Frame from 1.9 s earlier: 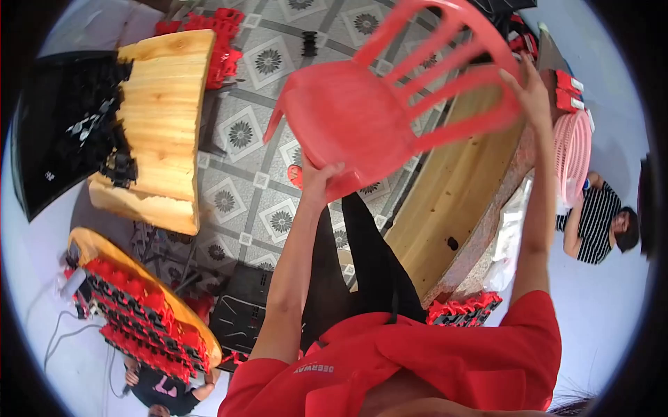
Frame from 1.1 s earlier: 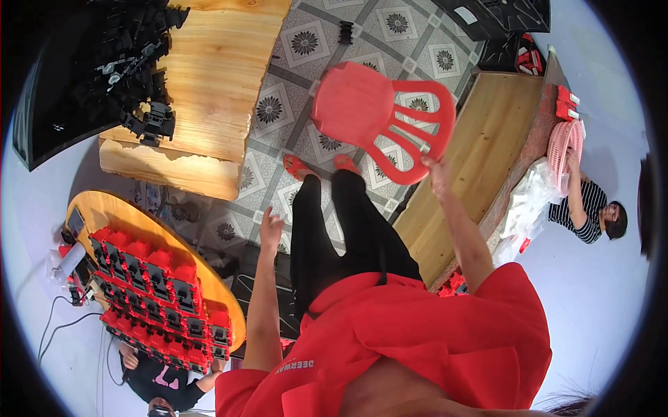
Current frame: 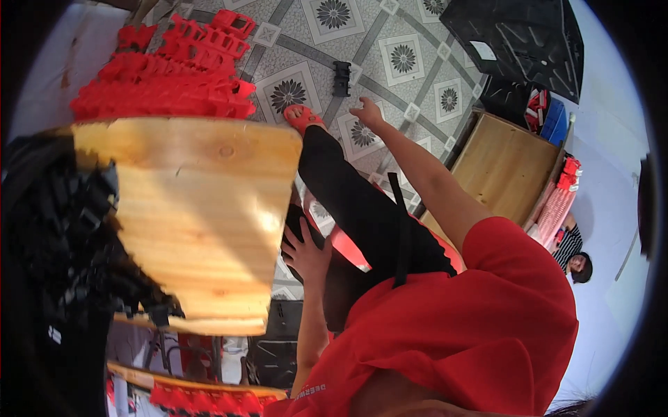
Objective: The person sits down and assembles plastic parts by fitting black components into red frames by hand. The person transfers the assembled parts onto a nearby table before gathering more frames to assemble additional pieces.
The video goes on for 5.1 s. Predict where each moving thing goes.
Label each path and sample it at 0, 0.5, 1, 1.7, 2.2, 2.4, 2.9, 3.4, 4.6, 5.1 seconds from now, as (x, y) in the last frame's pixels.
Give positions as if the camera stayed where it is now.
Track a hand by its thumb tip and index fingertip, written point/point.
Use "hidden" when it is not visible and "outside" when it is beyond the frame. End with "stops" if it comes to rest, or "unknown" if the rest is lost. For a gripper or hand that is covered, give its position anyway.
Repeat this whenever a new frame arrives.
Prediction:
stack of red plastic frames: hidden hidden hidden (166, 116) (154, 112) (148, 82) (159, 76) (278, 14) (134, 249) (158, 303)
black plastic base plate: (341, 79) (290, 108) (165, 212) (223, 278) stops
left hand: (328, 239)/(301, 218) (308, 225)/(293, 218) (314, 216)/(308, 209) (233, 163)/(234, 161) (197, 175)/(207, 158) (201, 169)/(211, 151) (230, 145)/(231, 132) (313, 97)/(300, 82) (174, 346)/(163, 334) (211, 333)/(201, 364)
right hand: (348, 110)/(359, 98) (319, 82)/(332, 72) (226, 205)/(195, 208) (262, 83)/(262, 72) (52, 135)/(48, 106) (75, 118)/(69, 98) (78, 99)/(70, 87) outside (219, 273)/(183, 248) (205, 333)/(176, 327)

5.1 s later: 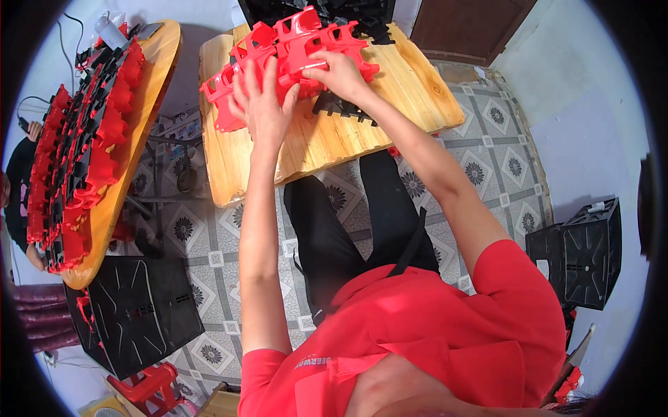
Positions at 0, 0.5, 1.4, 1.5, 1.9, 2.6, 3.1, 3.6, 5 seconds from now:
stack of red plastic frames: (292, 60) (285, 75) (285, 75) (285, 75) (285, 75) (285, 75) (285, 75) (299, 72) (311, 74)
black plastic base plate: (342, 107) (342, 105) (367, 109) (359, 111) (330, 163) (336, 181) (258, 202) (198, 159) (203, 77)
red plastic frame: hidden (312, 151) (319, 169) (318, 170) (321, 189) (338, 213) (269, 220) (208, 161) (212, 87)
left hand: (288, 87)/(255, 61) (319, 154)/(283, 139) (291, 180)/(290, 162) (294, 180)/(289, 162) (314, 183)/(295, 157) (325, 180)/(285, 159) (225, 208)/(220, 194) (174, 158)/(187, 145) (282, 113)/(258, 106)
right hand: (303, 72)/(315, 48) (371, 146)/(360, 114) (383, 124)/(380, 109) (381, 132)/(377, 115) (355, 190)/(352, 171) (330, 164)/(325, 146) (294, 190)/(278, 157) (250, 127)/(239, 116) (323, 37)/(320, 35)

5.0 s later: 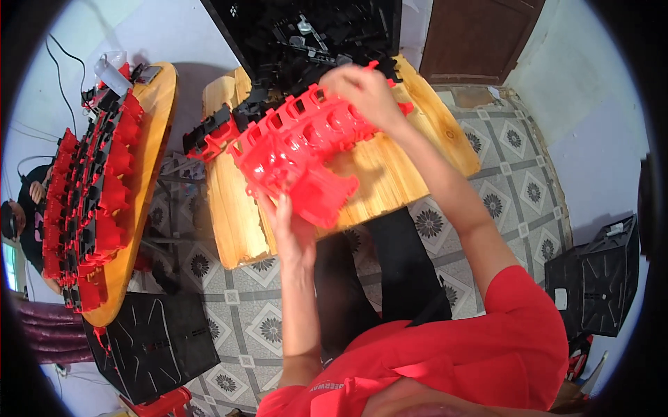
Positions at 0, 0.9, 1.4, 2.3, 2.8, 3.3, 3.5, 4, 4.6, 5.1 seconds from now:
stack of red plastic frames: (318, 123) (318, 123) (318, 123) (318, 123) (325, 138) (361, 142) (351, 146) stops
red plastic frame: (303, 182) (329, 238) (322, 259) (302, 264) (220, 192) (231, 162) stops
black plastic base plate: hidden (312, 204) (312, 234) (300, 249) (205, 182) (220, 151) stops
red plastic frame: hidden hidden hidden hidden hidden hidden (426, 128) (357, 111) (299, 213) (303, 231)
left hand: (286, 190)/(263, 171) (304, 235)/(271, 207) (304, 254)/(271, 222) (289, 249)/(271, 230) (198, 178)/(192, 194) (292, 139)/(248, 136) (424, 159)/(426, 126) (397, 130)/(349, 109) (271, 243)/(289, 199) (281, 250)/(288, 215)
right hand: (330, 92)/(327, 87) (345, 233)/(341, 212) (337, 267)/(332, 245) (320, 255)/(302, 217) (309, 162)/(310, 131) (411, 136)/(429, 109) (446, 131)/(450, 121) (425, 149)/(417, 139) (384, 64)/(390, 57) (385, 68)/(380, 59)

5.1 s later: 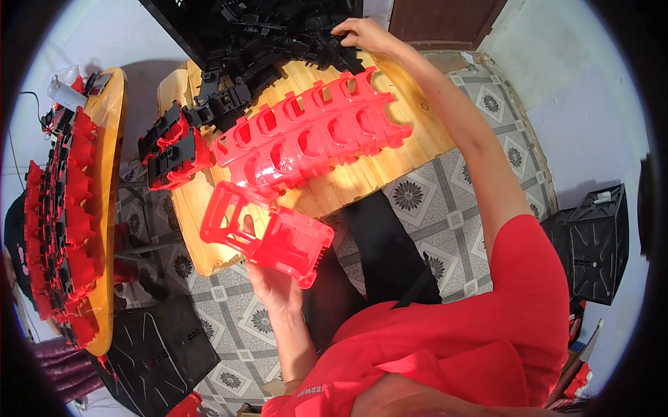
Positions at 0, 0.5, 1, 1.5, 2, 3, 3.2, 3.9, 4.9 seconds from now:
stack of red plastic frames: (311, 133) (311, 133) (311, 133) (311, 133) (311, 133) (314, 124) (292, 133) (293, 126) (293, 126)
red plastic frame: (267, 231) (267, 203) (272, 229) (274, 244) (275, 245) (197, 201) stops
black plastic base plate: (339, 52) (334, 45) (267, 212) (262, 223) (260, 222) (183, 188) stops
red plastic frame: hidden hidden hidden hidden hidden hidden (370, 116) (313, 184) (302, 199)
black plastic base plate: hidden hidden hidden hidden hidden hidden hidden (339, 47) (356, 66)
left hand: (243, 264)/(248, 218) (252, 236)/(239, 205) (267, 250)/(241, 212) (261, 260)/(225, 218) (242, 247)/(211, 225) (290, 159)/(249, 151) (371, 149)/(362, 118) (294, 197)/(262, 167) (276, 218)/(259, 186)
right hand: (340, 41)/(334, 32) (337, 19)/(333, 7) (290, 235)/(309, 214) (289, 243)/(302, 227) (298, 232)/(290, 189) (390, 123)/(395, 113) (387, 124)/(387, 117) (348, 36)/(354, 29) (372, 63)/(364, 61)

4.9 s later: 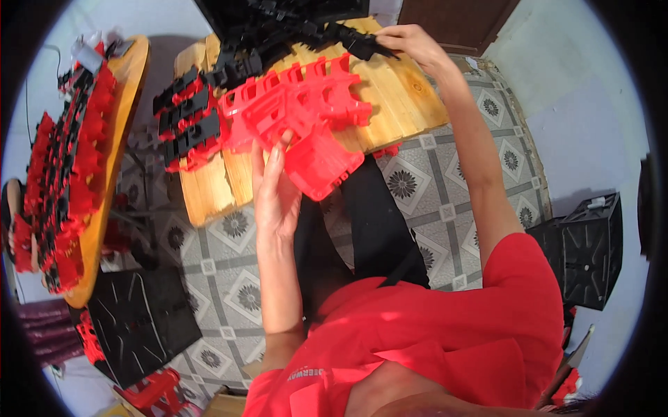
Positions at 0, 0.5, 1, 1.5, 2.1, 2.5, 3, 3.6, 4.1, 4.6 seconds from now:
stack of red plastic frames: (297, 96) (297, 96) (297, 96) (297, 96) (297, 96) (294, 100) (299, 102) (283, 100) stops
red plastic frame: (303, 144) (312, 167) (296, 171) (288, 192) (257, 226) (204, 179) (209, 174) stops
black plastic base plate: (363, 44) (322, 140) (306, 156) (286, 167) (252, 212) (197, 163) stops
red plastic frame: hidden hidden hidden hidden hidden hidden (373, 92) (359, 110) (330, 137) (335, 184)
black plastic base plate: hidden (370, 39) (370, 39) (370, 39) (370, 39) (370, 39) (370, 39) (370, 39) (391, 51) (347, 149)
left hand: (277, 149)/(265, 130) (296, 158)/(267, 136) (290, 161)/(262, 139) (277, 169)/(261, 149) (237, 210)/(212, 200) (186, 165)/(186, 184) (384, 117)/(359, 85) (356, 112)/(325, 94) (303, 149)/(301, 120) (328, 164)/(308, 130)
right hand: (377, 42)/(371, 41) (351, 153)/(334, 134) (330, 175)/(322, 162) (301, 176)/(290, 133) (266, 185)/(261, 148) (339, 125)/(331, 98) (387, 121)/(385, 110) (406, 62)/(397, 53) (402, 58)/(397, 49) (385, 172)/(366, 160)

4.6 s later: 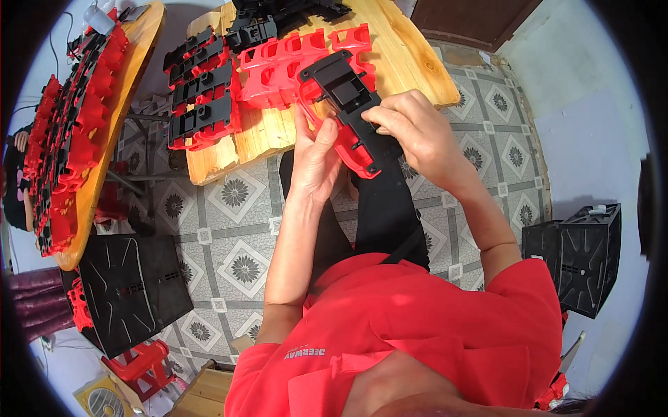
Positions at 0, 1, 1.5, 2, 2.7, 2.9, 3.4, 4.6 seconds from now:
stack of red plastic frames: (292, 63) (292, 63) (292, 63) (292, 63) (352, 49) (358, 40) stops
red plastic frame: (339, 141) (322, 143) (322, 147) (317, 164) (297, 150) (304, 122) (296, 92) (266, 85)
black plastic base plate: (353, 104) (333, 118) (331, 119) (332, 146) (294, 134) (303, 106) (284, 80) (268, 63)
left hand: (334, 117)/(315, 90) (325, 119)/(289, 95) (312, 118)/(288, 98) (328, 149)/(283, 123) (284, 137)/(265, 123) (299, 104)/(272, 93) (307, 100)/(266, 91) (354, 111)/(316, 83)
right hand: (390, 130)/(372, 113) (347, 136)/(341, 118) (343, 139)/(339, 122) (346, 156)/(340, 110) (329, 73)/(313, 53) (345, 101)/(332, 85) (321, 83)/(311, 91) (347, 2)/outside

